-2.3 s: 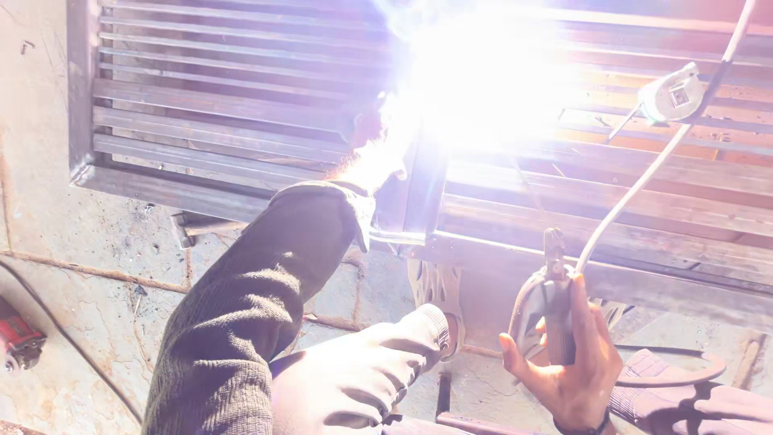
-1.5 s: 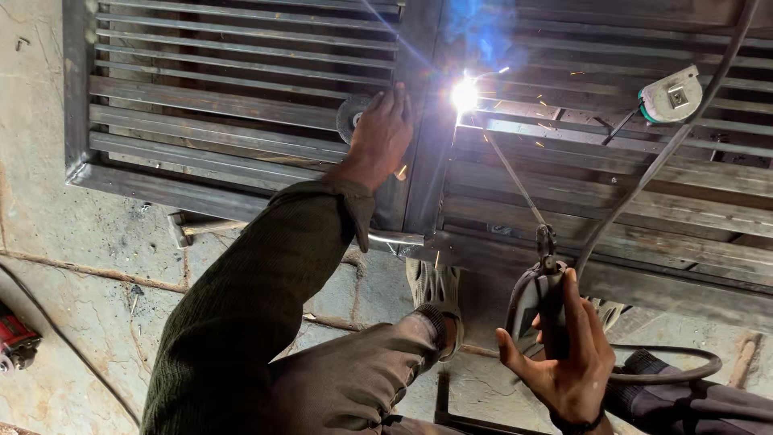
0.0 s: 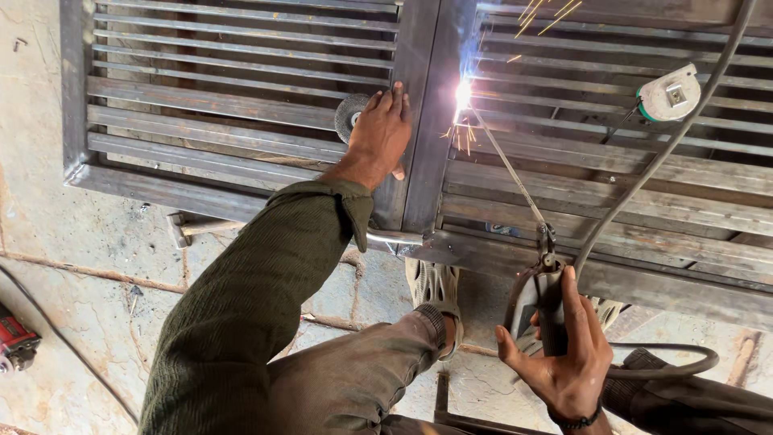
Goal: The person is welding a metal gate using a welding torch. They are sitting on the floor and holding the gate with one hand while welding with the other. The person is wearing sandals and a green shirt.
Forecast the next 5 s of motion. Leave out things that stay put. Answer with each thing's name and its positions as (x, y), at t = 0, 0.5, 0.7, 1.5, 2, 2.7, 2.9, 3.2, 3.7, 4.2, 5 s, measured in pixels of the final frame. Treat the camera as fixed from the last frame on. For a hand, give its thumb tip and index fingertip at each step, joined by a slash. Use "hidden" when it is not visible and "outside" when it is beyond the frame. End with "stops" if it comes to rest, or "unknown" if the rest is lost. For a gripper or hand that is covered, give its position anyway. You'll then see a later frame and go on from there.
right hand: (498, 324)/(572, 266) (507, 335)/(576, 281) (503, 338)/(573, 282) (498, 338)/(567, 279) (501, 337)/(573, 282) (501, 336)/(570, 282) (497, 338)/(564, 279) (495, 340)/(564, 281) (498, 337)/(568, 279) (497, 341)/(566, 282) (500, 335)/(571, 278)

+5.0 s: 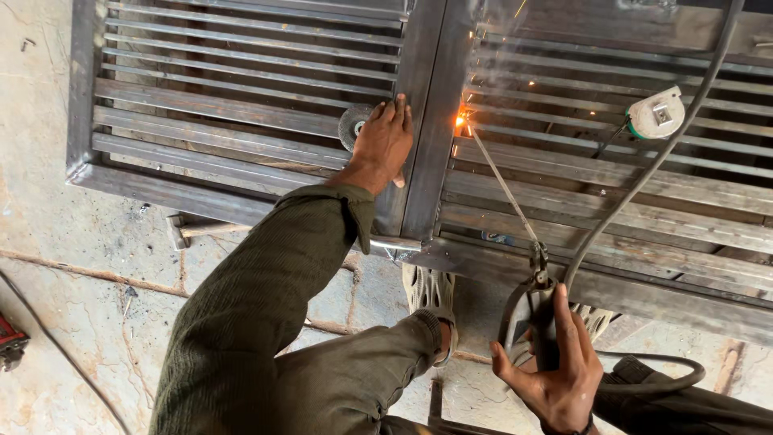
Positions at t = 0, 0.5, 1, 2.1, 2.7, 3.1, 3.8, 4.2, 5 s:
welding electrode holder with rod: (541, 314) (535, 312) (534, 308) (531, 310) (532, 308) (532, 305) stops
right hand: (495, 338)/(563, 284) (490, 343)/(556, 283) (493, 341)/(554, 280) (488, 339)/(552, 279) (490, 337)/(553, 278) (486, 335)/(551, 276) (490, 329)/(553, 274) stops

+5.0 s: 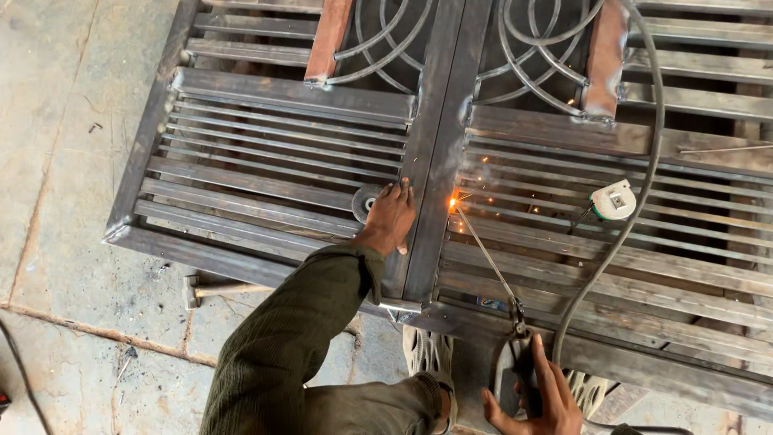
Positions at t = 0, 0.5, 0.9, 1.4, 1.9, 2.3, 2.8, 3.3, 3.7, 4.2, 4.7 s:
right hand: (487, 382)/(541, 332) (485, 388)/(535, 333) (485, 385)/(537, 332) (482, 386)/(534, 331) (485, 386)/(539, 333) (481, 383)/(533, 326) (482, 382)/(534, 326) (481, 383)/(532, 327) (485, 381)/(538, 329) (484, 383)/(537, 332) (486, 401)/(544, 346)

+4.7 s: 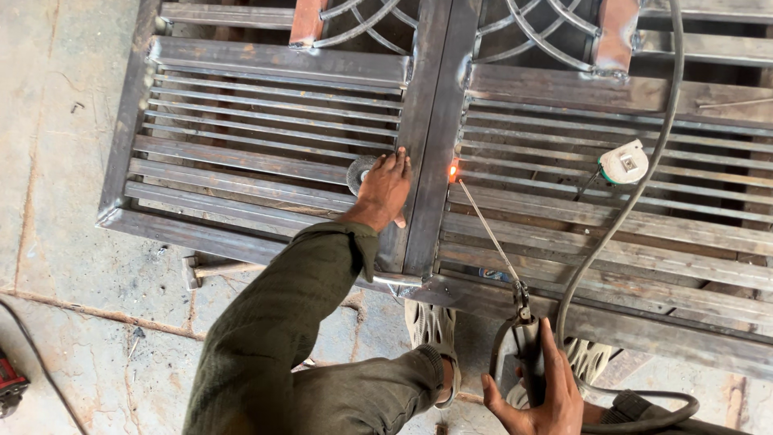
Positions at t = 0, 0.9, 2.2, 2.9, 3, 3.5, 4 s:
left hand: (398, 227)/(406, 155) (397, 227)/(405, 157) (415, 254)/(398, 202) (417, 256)/(399, 205) (417, 255)/(400, 203) (415, 255)/(399, 212) (416, 254)/(397, 200)

